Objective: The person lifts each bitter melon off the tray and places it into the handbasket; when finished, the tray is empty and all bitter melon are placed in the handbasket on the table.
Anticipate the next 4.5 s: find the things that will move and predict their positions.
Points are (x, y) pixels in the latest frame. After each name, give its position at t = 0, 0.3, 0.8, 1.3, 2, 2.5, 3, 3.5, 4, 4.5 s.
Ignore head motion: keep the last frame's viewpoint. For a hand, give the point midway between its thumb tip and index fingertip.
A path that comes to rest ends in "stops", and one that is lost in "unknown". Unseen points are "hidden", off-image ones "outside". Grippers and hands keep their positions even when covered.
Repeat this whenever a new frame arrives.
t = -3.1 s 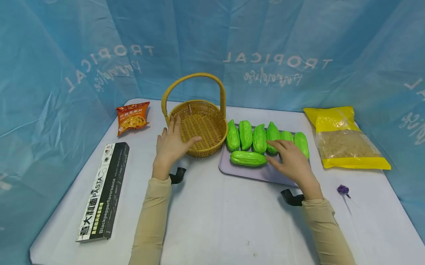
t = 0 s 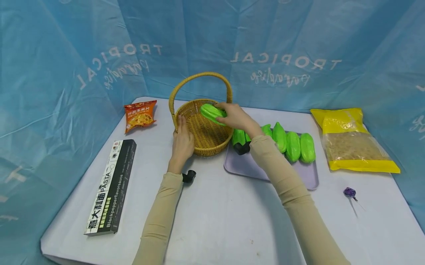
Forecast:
green bitter melon: (214, 115) (211, 114) (211, 123) (210, 127) stops
right hand: (210, 112) (208, 111) (208, 110) (212, 113) (257, 110) (286, 115) (299, 128) (300, 137) (298, 139) (304, 136)

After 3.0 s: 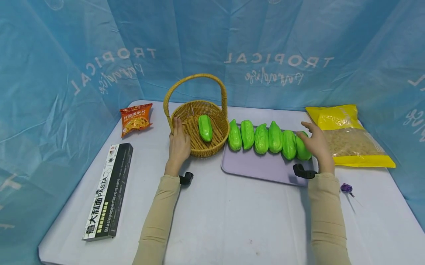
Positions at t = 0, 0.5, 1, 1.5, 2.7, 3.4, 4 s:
green bitter melon: (303, 146) (303, 146) (303, 146) (305, 143) (287, 119) (255, 106) (231, 111)
right hand: (294, 126) (295, 135) (294, 137) (300, 134) (280, 109) (248, 98) (222, 106)

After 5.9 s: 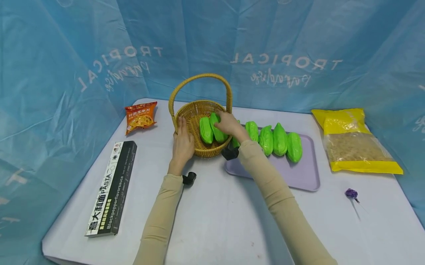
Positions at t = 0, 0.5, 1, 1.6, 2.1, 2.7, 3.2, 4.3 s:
green bitter melon: (294, 147) (294, 147) (294, 147) (294, 147) (294, 147) (299, 148) (301, 149) (291, 134)
right hand: (210, 118) (212, 117) (238, 111) (270, 114) (283, 125) (288, 137) (292, 139) (282, 124)

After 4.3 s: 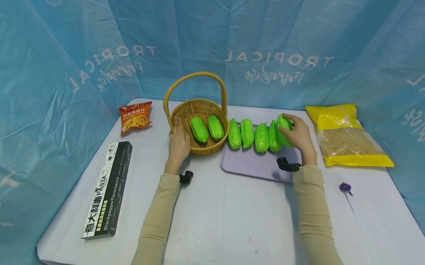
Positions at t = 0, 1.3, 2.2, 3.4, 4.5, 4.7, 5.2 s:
green bitter melon: (286, 130) (246, 119) hidden (208, 126) stops
right hand: (277, 121) (236, 111) unknown

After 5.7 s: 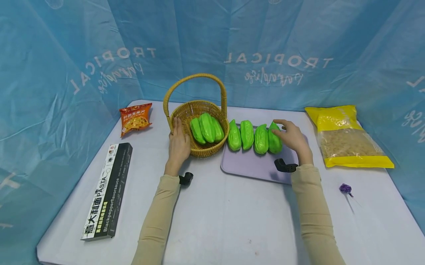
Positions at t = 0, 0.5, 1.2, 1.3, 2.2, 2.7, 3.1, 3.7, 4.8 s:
green bitter melon: (275, 138) (274, 138) (274, 138) (276, 137) (259, 122) (242, 122) (222, 118) (207, 108) (183, 122)
right hand: (268, 125) (269, 132) (268, 134) (270, 133) (257, 119) (239, 120) (221, 116) (205, 104) (190, 101)

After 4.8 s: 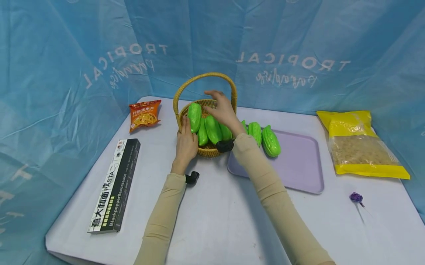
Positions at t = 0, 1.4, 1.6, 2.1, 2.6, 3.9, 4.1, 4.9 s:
green bitter melon: (270, 141) (270, 141) (270, 141) (270, 141) (275, 142) (278, 136) (277, 134) (256, 126)
right hand: (200, 100) (237, 109) (244, 111) (259, 119) (264, 129) (271, 127) (269, 125) (248, 116)

